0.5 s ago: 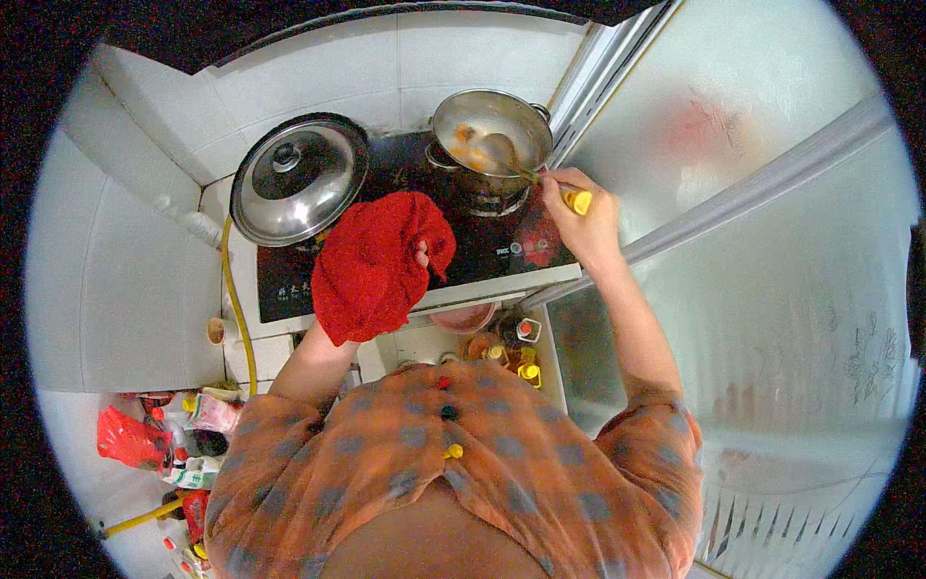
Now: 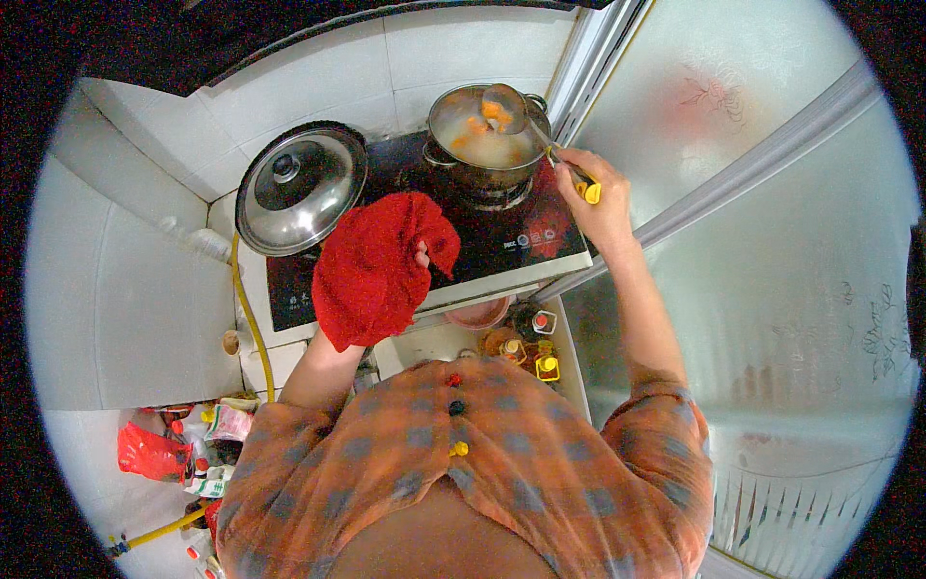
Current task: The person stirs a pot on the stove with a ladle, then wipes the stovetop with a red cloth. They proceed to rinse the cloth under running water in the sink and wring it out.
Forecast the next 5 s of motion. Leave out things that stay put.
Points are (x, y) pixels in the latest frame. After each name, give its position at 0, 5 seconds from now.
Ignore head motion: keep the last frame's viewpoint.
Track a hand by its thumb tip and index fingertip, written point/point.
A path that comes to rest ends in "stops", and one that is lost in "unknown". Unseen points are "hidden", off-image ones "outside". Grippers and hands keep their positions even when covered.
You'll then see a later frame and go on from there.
right hand: (562, 170)/(564, 156) (575, 183)/(574, 166)

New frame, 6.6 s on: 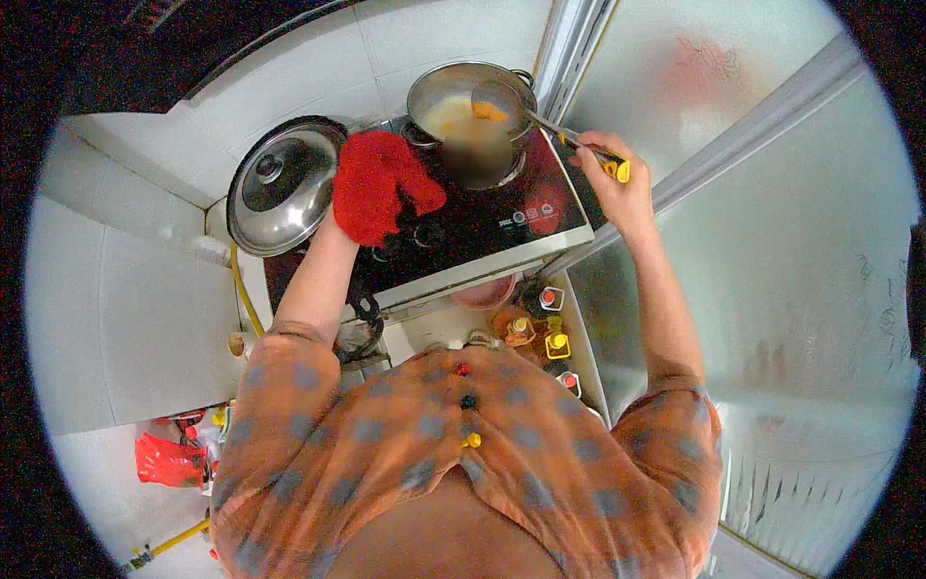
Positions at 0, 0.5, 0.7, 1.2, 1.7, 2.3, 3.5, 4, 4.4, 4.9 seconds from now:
red cloth: (380, 182) (391, 196) (397, 189) (408, 194) (408, 211) (423, 229) (447, 247) (451, 247) (449, 240) (450, 248)
metal ladle with yellow handle: (550, 127) (551, 129) (551, 131) (555, 125) (547, 124) (535, 125) (503, 152) (492, 150) (498, 154) (488, 145)
left hand: (411, 168)/(416, 166) (382, 134)/(397, 144) (402, 127)/(406, 138) (410, 134)/(409, 145) (405, 149)/(412, 157) (392, 170)/(413, 176) (419, 192)/(444, 197) (419, 194)/(444, 198) (413, 200)/(435, 191) (427, 219)/(446, 202)
right hand: (584, 155)/(584, 145) (584, 145)/(583, 138) (577, 146)/(575, 138) (578, 137)/(576, 130) (567, 145)/(564, 133) (603, 118)/(594, 119) (542, 190)/(533, 178) (529, 185)/(518, 174) (531, 192)/(520, 182) (523, 179)/(513, 169)

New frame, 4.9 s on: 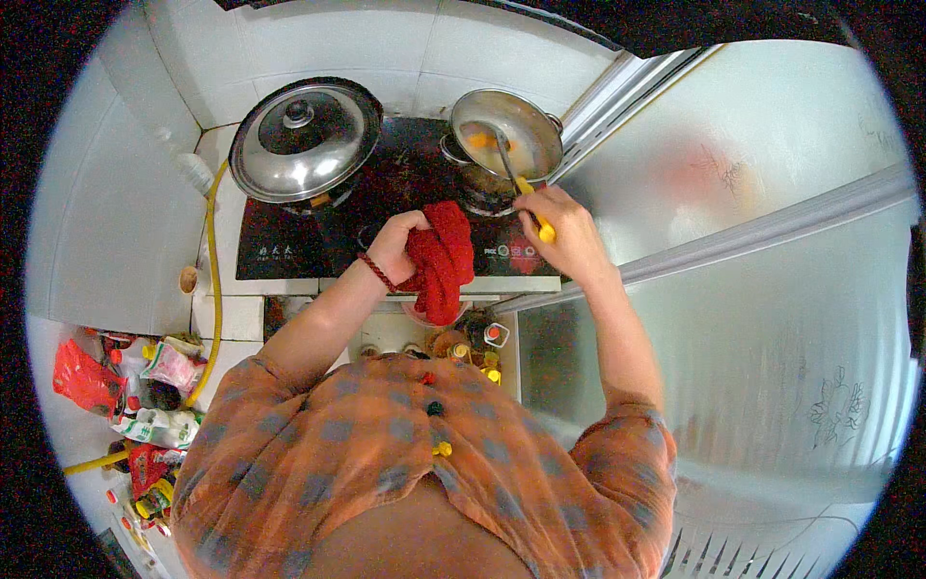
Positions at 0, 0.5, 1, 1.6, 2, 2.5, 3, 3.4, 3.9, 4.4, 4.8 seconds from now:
red cloth: (441, 258) (445, 256) (443, 234) (442, 241) (440, 246) (441, 246) (444, 247) (447, 245) (446, 246) stops
metal ladle with yellow handle: (515, 177) (523, 171) (533, 175) (528, 194) (531, 161) (549, 180) (539, 160) (525, 166) (540, 165) (541, 176) (539, 173)
left hand: (430, 223)/(451, 214) (434, 220)/(451, 214) (429, 201)/(442, 198) (427, 205)/(445, 202) (427, 208)/(442, 203) (429, 210)/(445, 205) (431, 211)/(446, 205) (432, 207)/(451, 204) (430, 207)/(450, 204) (427, 208)/(444, 204) (427, 208)/(442, 203)
right hand: (534, 218)/(529, 206) (537, 214)/(534, 202) (545, 219)/(542, 208) (543, 237)/(539, 225) (540, 199)/(536, 184) (592, 211)/(582, 193) (560, 196)/(553, 176) (549, 204)/(543, 183) (553, 204)/(549, 187) (554, 218)/(550, 202) (552, 217)/(548, 201)

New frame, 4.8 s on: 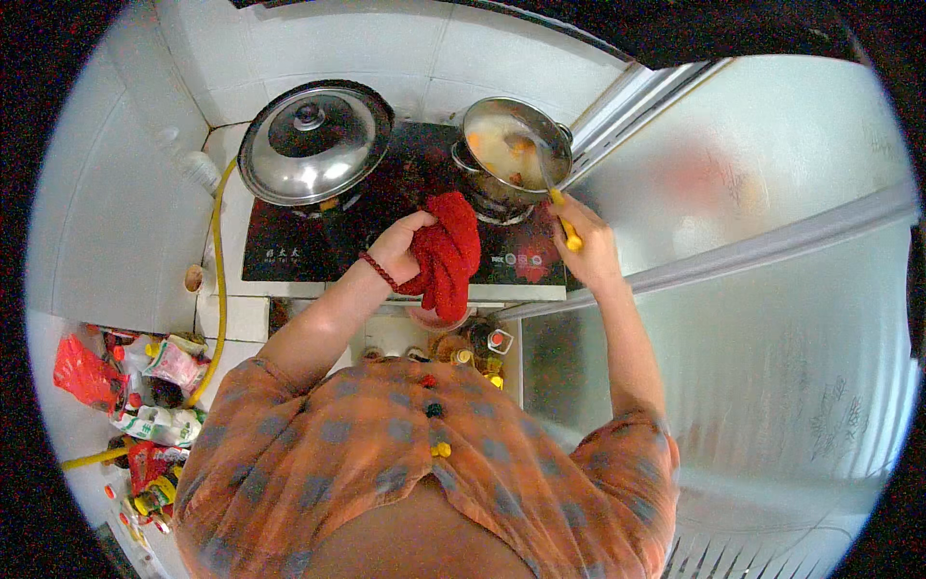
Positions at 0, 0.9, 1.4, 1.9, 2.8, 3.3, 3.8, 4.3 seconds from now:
red cloth: (447, 255) (446, 250) (445, 252) (439, 252) (444, 211) (443, 206) stops
metal ladle with yellow handle: (548, 184) (585, 174) (585, 179) (564, 176) (544, 186) (558, 198) (558, 201) (555, 208)
left hand: (436, 215)/(451, 211) (432, 215)/(449, 210) (432, 216)/(449, 213) (424, 214)/(442, 210) (443, 162)/(458, 168) (453, 152)/(459, 162) (456, 153)/(464, 161) (459, 151)/(469, 159)
right hand: (560, 228)/(557, 212) (609, 207)/(612, 194) (607, 212)/(610, 198) (591, 199)/(593, 192) (555, 248)/(543, 228) (577, 267)/(568, 259) (584, 281)/(574, 269) (583, 282)/(575, 271)

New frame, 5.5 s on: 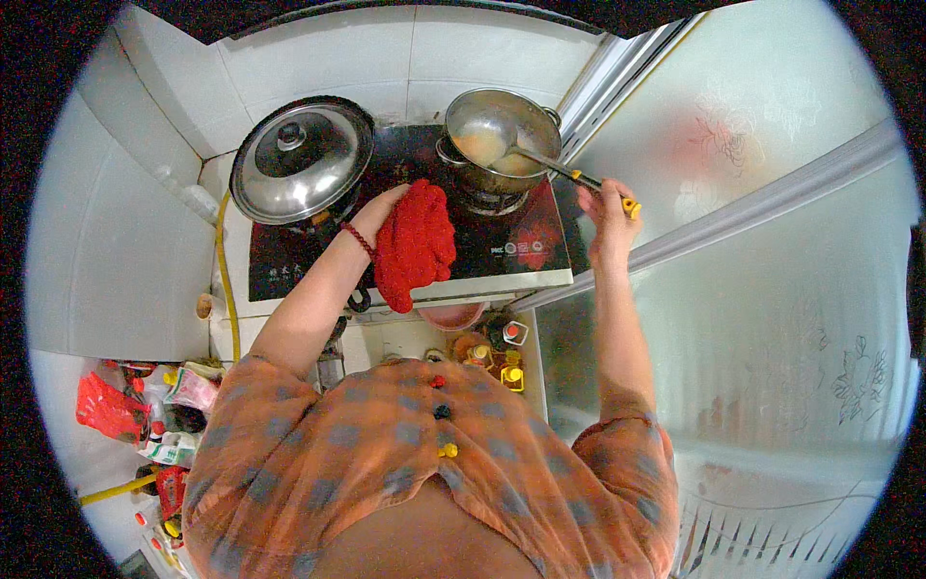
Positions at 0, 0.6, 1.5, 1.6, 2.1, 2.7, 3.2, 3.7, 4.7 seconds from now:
red cloth: (414, 243) (408, 251) (412, 255) (412, 257) (411, 259) (424, 262) (460, 294) (559, 271) (451, 280)
metal ladle with yellow handle: (557, 168) (559, 180) (554, 157) (563, 152) (573, 168) (544, 172) (526, 178) stops
left hand: (413, 184)/(434, 193) (406, 192)/(429, 205) (409, 199)/(432, 209) (409, 199)/(430, 210) (408, 200)/(430, 210) (422, 211)/(445, 222) (449, 244)/(470, 251) (454, 270)/(459, 276) (371, 312)/(380, 311)
right hand: (610, 183)/(607, 181) (585, 203)/(586, 189) (568, 191)/(568, 176) (574, 187)/(575, 172) (621, 167)/(615, 167) (555, 221)/(550, 201) (540, 267)/(551, 235) (554, 277)/(569, 255) (470, 288)/(465, 254)

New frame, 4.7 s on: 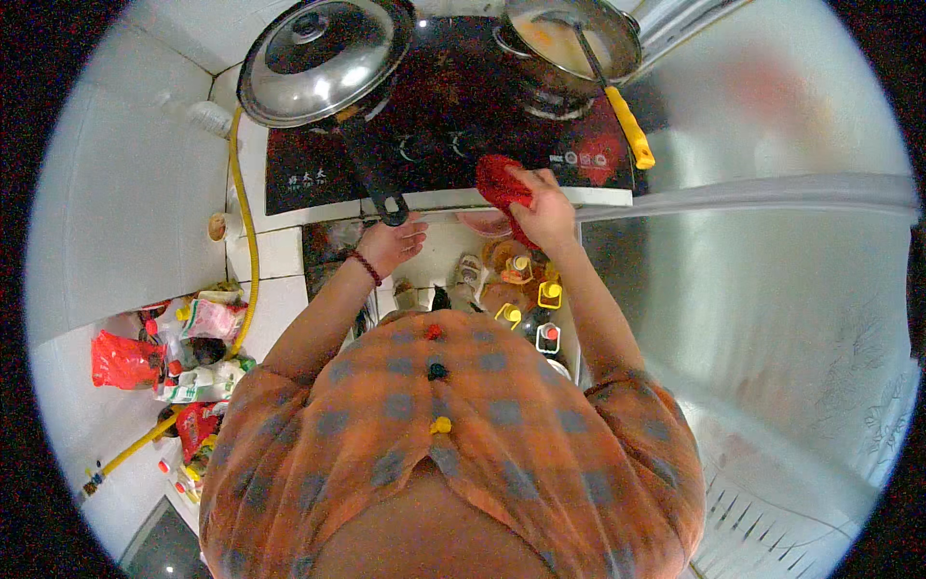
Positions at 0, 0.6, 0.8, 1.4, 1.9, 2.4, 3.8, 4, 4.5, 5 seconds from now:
red cloth: (503, 188) (469, 223) (473, 169) (451, 183) (292, 210) (273, 242) (333, 177) (395, 218) (502, 206) (634, 195)
left hand: (407, 218)/(417, 217) (393, 230)/(405, 228) (390, 231)/(402, 229) (356, 248)/(366, 246) (309, 249)/(317, 243) (291, 264)/(302, 255) (347, 186)/(329, 154) (397, 209)/(380, 180) (492, 212)/(494, 188) (475, 202)/(470, 174)
right hand: (524, 200)/(522, 160) (494, 224)/(471, 195) (480, 196)/(472, 163) (447, 213)/(450, 174) (312, 209)/(301, 177) (281, 241)/(267, 220) (426, 251)/(425, 248) (434, 237)/(439, 221) (504, 210)/(533, 174) (619, 204)/(648, 187)

